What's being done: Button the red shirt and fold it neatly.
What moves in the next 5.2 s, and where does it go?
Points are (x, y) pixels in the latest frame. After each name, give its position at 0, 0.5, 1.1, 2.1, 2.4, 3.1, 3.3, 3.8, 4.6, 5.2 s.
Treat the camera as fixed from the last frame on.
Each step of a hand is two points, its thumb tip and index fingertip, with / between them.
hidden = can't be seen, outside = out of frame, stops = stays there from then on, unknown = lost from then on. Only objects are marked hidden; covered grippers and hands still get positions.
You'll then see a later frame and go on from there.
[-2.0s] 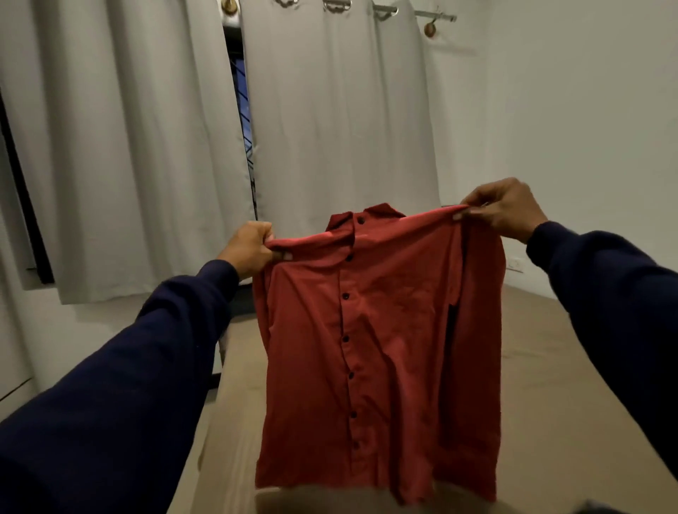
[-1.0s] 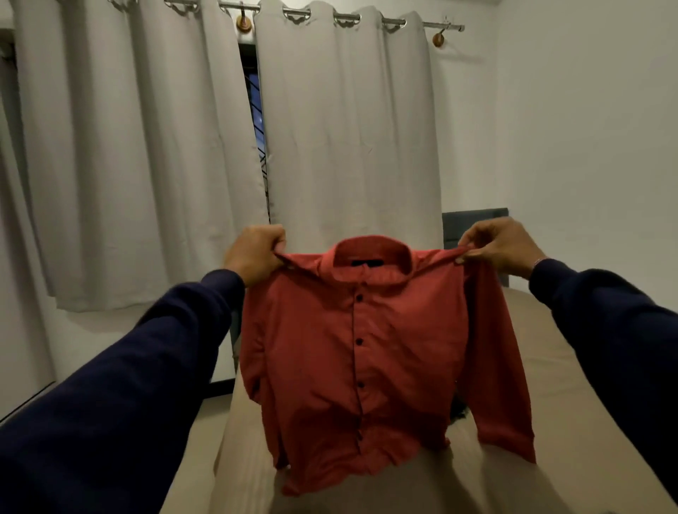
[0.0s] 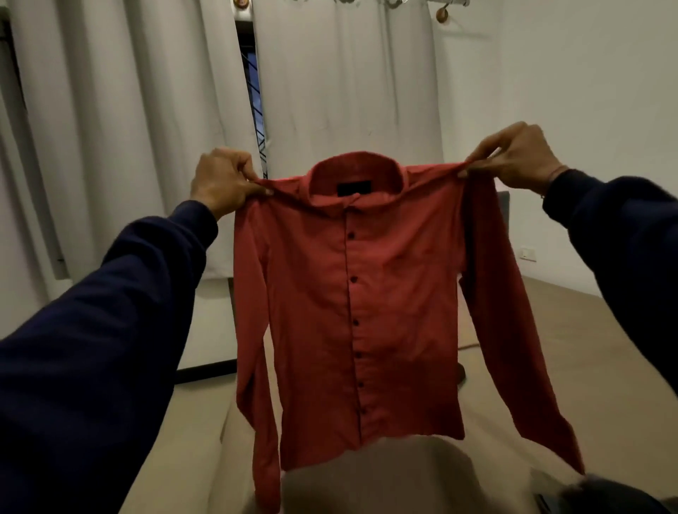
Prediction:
red button-up shirt: (363, 307) (362, 305) (336, 334) (401, 334) (383, 315) (367, 291) (368, 301) (375, 359) (379, 415) (372, 421)
left hand: (275, 195)/(253, 189) (275, 214)/(259, 214) (319, 188)/(326, 183) (311, 333)/(310, 338) (263, 211)/(271, 212) (211, 150)/(218, 144) (202, 134)/(199, 135) (284, 248)/(283, 246) (320, 323)/(321, 320) (313, 435)/(299, 429)
right hand: (460, 179)/(467, 169) (466, 208)/(467, 203) (366, 213)/(349, 162) (421, 214)/(459, 209) (451, 201)/(466, 210) (512, 136)/(513, 151) (594, 112)/(562, 125) (447, 248)/(446, 247) (417, 318)/(419, 317) (413, 427)/(415, 416)

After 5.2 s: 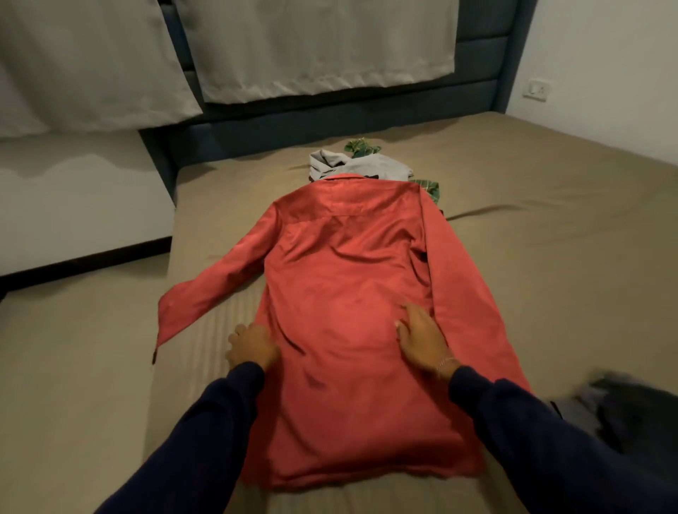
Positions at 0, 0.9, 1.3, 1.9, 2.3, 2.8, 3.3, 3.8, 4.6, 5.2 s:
red button-up shirt: (350, 318) (352, 340) (348, 363) (354, 383) (354, 389) (354, 409) (356, 421) (361, 389) (359, 321) (355, 317)
left hand: (275, 344)/(256, 334) (229, 459)/(226, 459) (284, 490)/(264, 458) outside outside outside outside (410, 380)/(401, 369) (452, 288)/(427, 253) (453, 300)/(428, 229)
right hand: (401, 328)/(404, 313) (453, 448)/(468, 463) (426, 481)/(428, 452) (437, 504)/(446, 482) outside/(439, 505) outside outside (456, 343)/(467, 354) (512, 253)/(520, 260) (550, 244)/(551, 233)

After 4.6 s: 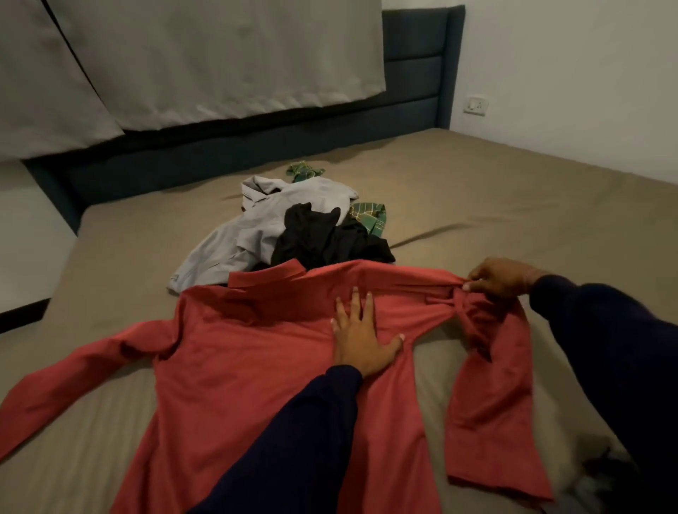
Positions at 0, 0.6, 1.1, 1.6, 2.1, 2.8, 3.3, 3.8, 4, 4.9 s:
red button-up shirt: (286, 397) (279, 394) (273, 386) (279, 420) (257, 429) (247, 474) outside outside outside outside
left hand: (402, 335)/(369, 292) (403, 353)/(365, 265) (402, 345)/(364, 266) (411, 379)/(387, 371) (339, 383)/(335, 392) outside/(287, 496) outside outside outside outside
right hand: (467, 284)/(477, 293) (507, 269)/(506, 256) (401, 280)/(414, 243) (379, 258)/(388, 275) (362, 244)/(357, 250) (327, 357)/(332, 331) outside outside outside outside

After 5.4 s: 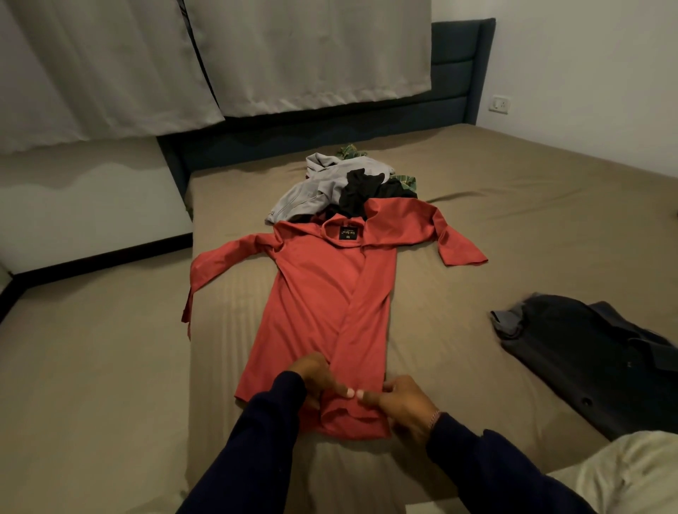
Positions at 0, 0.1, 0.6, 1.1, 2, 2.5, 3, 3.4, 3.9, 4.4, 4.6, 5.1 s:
red button-up shirt: (326, 316) (327, 317) (330, 319) (322, 325) (308, 331) (315, 309) (321, 286) (326, 288) (327, 279) (324, 284) (323, 293) (321, 304)
left hand: (354, 398)/(334, 387) (349, 401)/(336, 391) (281, 364)/(239, 357) (246, 389)/(219, 389) (359, 314)/(359, 318) (330, 268)/(334, 255) (388, 285)/(387, 267) (391, 291)/(396, 278) (392, 276)/(383, 266) (353, 245)/(384, 259) (352, 269)/(362, 285) (318, 362)/(325, 352)
right hand: (356, 397)/(361, 394) (350, 400)/(357, 394) (355, 395)/(353, 393) (332, 411)/(345, 405) (384, 322)/(388, 329) (355, 266)/(356, 249) (359, 218)/(373, 210) (406, 241)/(415, 224) (404, 226)/(412, 235) (397, 235)/(374, 243) (394, 232)/(376, 236) (372, 251)/(391, 256)

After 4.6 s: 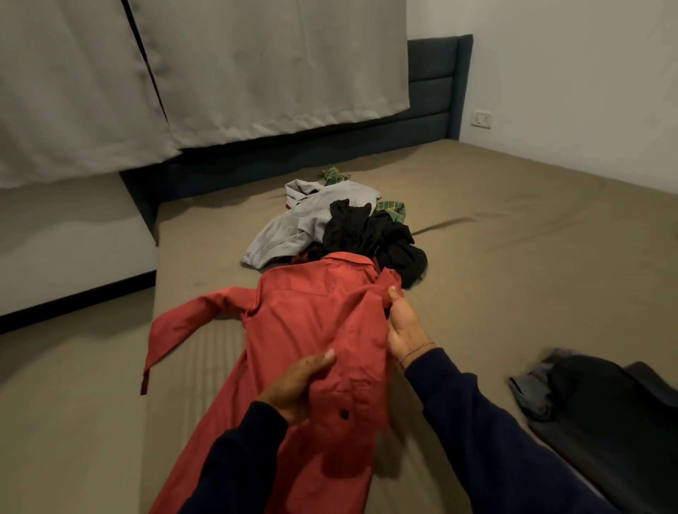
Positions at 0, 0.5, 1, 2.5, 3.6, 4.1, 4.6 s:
red button-up shirt: (307, 376) (305, 386) (304, 380) (307, 401) (309, 387) (305, 342) (266, 384)
left hand: (342, 351)/(355, 363) (304, 487)/(313, 459) outside/(310, 490) (368, 486)/(349, 470) (270, 380)/(260, 373) unknown
right hand: (389, 287)/(368, 290) (365, 307)/(385, 307) (390, 292)/(391, 287) (386, 320)/(399, 315) (309, 309)/(322, 301) (156, 359)/(146, 338) (193, 230)/(190, 245)

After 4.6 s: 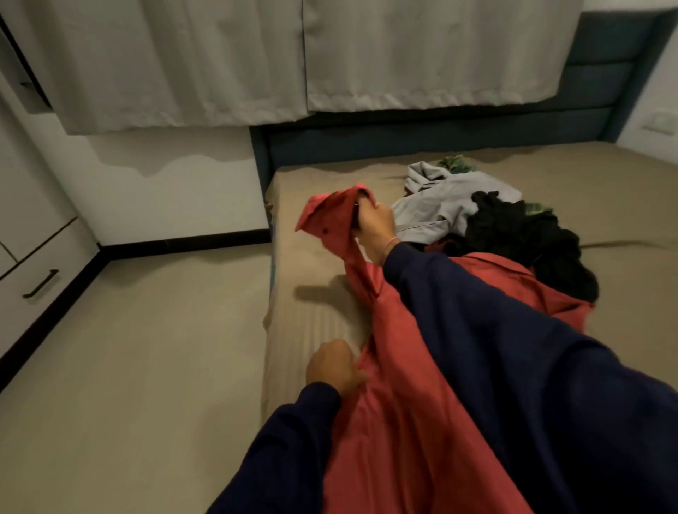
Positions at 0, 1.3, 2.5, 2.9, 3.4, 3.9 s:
red button-up shirt: (424, 392) (523, 442) (505, 392) (499, 396) (506, 455) (509, 491)
left hand: (358, 374)/(344, 373) (457, 488)/(441, 461) (480, 334)/(462, 305) (463, 352)/(449, 325) (427, 486)/(406, 435) outside
right hand: (352, 195)/(347, 211) (658, 299)/(630, 321) (472, 275)/(472, 269) (458, 307)/(445, 286) (436, 460)/(418, 396) outside/(385, 453)

